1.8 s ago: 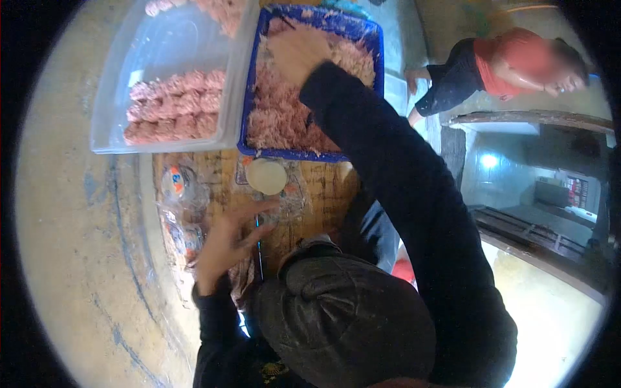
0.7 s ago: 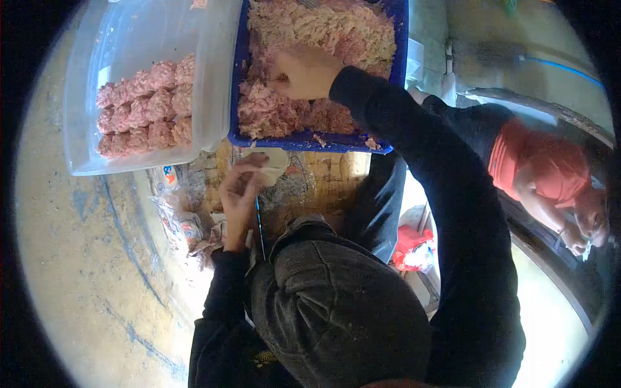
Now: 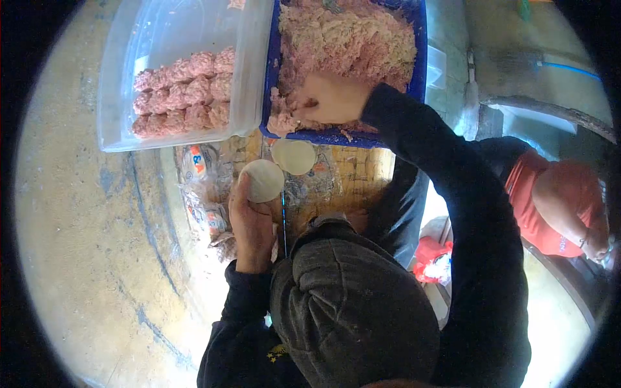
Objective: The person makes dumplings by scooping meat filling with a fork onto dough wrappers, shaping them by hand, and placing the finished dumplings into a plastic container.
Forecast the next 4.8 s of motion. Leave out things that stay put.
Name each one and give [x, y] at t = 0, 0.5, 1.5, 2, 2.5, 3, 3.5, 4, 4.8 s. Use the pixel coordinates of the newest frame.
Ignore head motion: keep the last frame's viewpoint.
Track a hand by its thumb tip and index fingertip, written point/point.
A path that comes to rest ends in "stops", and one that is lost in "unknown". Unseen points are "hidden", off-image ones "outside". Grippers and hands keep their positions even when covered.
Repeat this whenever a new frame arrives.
metal fork: [307, 103] [320, 135] [334, 149] [323, 167] [339, 144] [315, 150] [330, 174] [330, 170] [352, 150]
round dough wrapper / meat dumpling: [261, 180] [301, 126] [293, 137] [286, 159] [265, 157] [275, 156] [291, 178] [296, 163] [289, 139]
left hand: [242, 178]/[255, 167] [279, 115]/[300, 99] [274, 133]/[289, 116] [313, 186]/[298, 135] [314, 170]/[283, 149] [316, 152]/[325, 123] [333, 204]/[334, 125] [351, 197]/[323, 125] [323, 144]/[314, 129]
right hand: [304, 119]/[302, 111] [336, 167]/[325, 130] [341, 153]/[344, 153] [332, 176]/[333, 173] [350, 158]/[349, 158] [332, 162]/[335, 161] [343, 179]/[342, 172] [345, 178]/[344, 171] [364, 165]/[375, 165]

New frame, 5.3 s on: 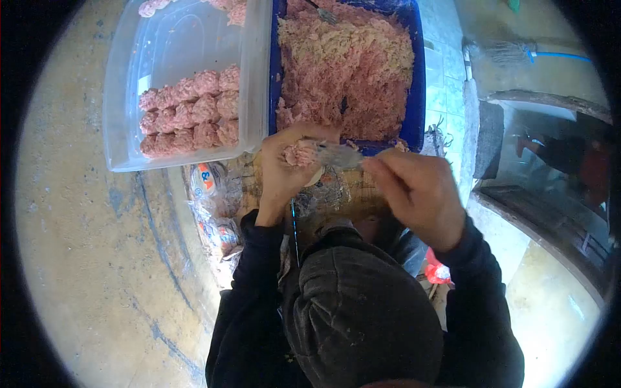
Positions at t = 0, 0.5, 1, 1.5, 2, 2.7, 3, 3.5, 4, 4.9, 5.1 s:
metal fork: [355, 159] [350, 170] [359, 169] [352, 171] [351, 169] [360, 169] [386, 155] [368, 177] [386, 181] [348, 186] [314, 179]
round dough wrapper / meat dumpling: [300, 153] [306, 158] [318, 160] [311, 165] [315, 170] [315, 161] [329, 149] [326, 163] [259, 184] [231, 54] [231, 56]
left hand: [334, 151]/[318, 147] [351, 163]/[328, 154] [350, 175]/[343, 150] [342, 178]/[331, 164] [350, 185]/[336, 168] [356, 176]/[347, 154] [358, 173]/[350, 140] [355, 172]/[348, 155] [313, 207]/[284, 150] [213, 65]/[235, 41] [208, 73]/[238, 45]
right hand: [364, 169]/[378, 177] [366, 176]/[380, 179] [381, 176]/[385, 174] [368, 178]/[373, 172] [371, 177]/[381, 176] [377, 177]/[387, 181] [406, 166]/[408, 170] [381, 187]/[388, 190] [395, 189]/[397, 189] [356, 195]/[356, 183] [320, 188]/[321, 179]

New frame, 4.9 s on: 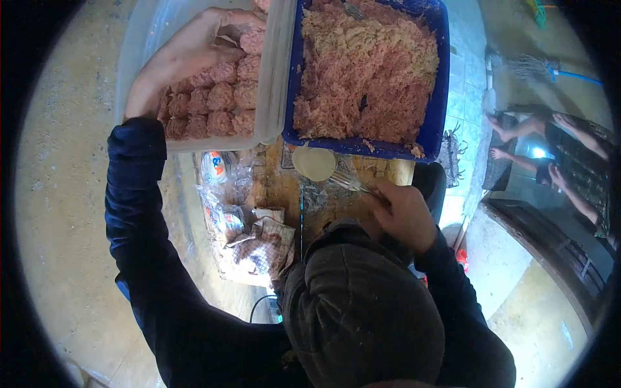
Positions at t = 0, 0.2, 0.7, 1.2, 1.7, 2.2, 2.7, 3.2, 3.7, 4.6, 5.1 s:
metal fork: [361, 187] [326, 175] [310, 162] [358, 124] [373, 120] [386, 117] [398, 114] [377, 154] [391, 168] [406, 150] [437, 127]
round dough wrapper / meat dumpling: [313, 162] [313, 162] [307, 163] [312, 191] [302, 192] [296, 196] [317, 168] [357, 142] [375, 161] [351, 130] [356, 132]
left hand: [232, 52]/[258, 29] [226, 60]/[260, 34] [193, 171]/[188, 113] [291, 174]/[321, 176] [291, 182]/[309, 173] [282, 180]/[297, 170] [291, 146]/[314, 128] [337, 114]/[363, 104] [378, 176]/[388, 136] [337, 116]/[353, 98] [343, 121]/[356, 103]
right hand: [368, 197]/[369, 185] [332, 185]/[334, 177] [315, 168]/[320, 161] [367, 138]/[369, 133] [377, 80]/[378, 77] [372, 108]/[373, 105] [400, 118]/[402, 114] [386, 159]/[383, 158] [398, 172]/[402, 165] [414, 163]/[418, 154] [441, 146]/[446, 141]

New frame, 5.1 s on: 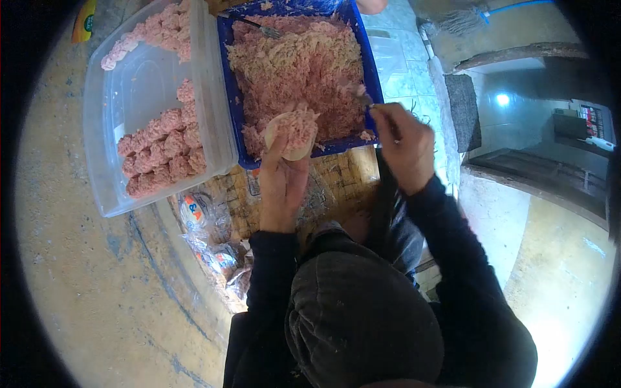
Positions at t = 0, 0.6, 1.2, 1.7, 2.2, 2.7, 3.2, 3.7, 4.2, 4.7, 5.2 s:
metal fork: [367, 103] [390, 135] [330, 152] [316, 149] [331, 170] [317, 146] [327, 159] [325, 158] [324, 144] [310, 147] [320, 149]
round dough wrapper / meat dumpling: [291, 135] [299, 138] [277, 141] [284, 140] [277, 171] [288, 161] [283, 165] [287, 157] [260, 132] [279, 139] [285, 151]
left hand: [281, 131]/[289, 111] [269, 128]/[292, 111] [254, 130]/[273, 110] [253, 141]/[286, 99] [304, 175]/[304, 150] [331, 177]/[324, 130] [321, 181]/[307, 99] [336, 173]/[321, 124] [306, 157]/[293, 122] [322, 168]/[323, 128] [313, 162]/[306, 142]
right hand: [377, 118]/[380, 112] [402, 141]/[405, 145] [333, 162]/[344, 162] [329, 152]/[334, 153] [349, 173]/[352, 175] [334, 157]/[332, 155] [345, 162]/[346, 157] [342, 168]/[338, 163] [348, 162]/[347, 161] [326, 165]/[330, 163] [332, 149]/[350, 155]

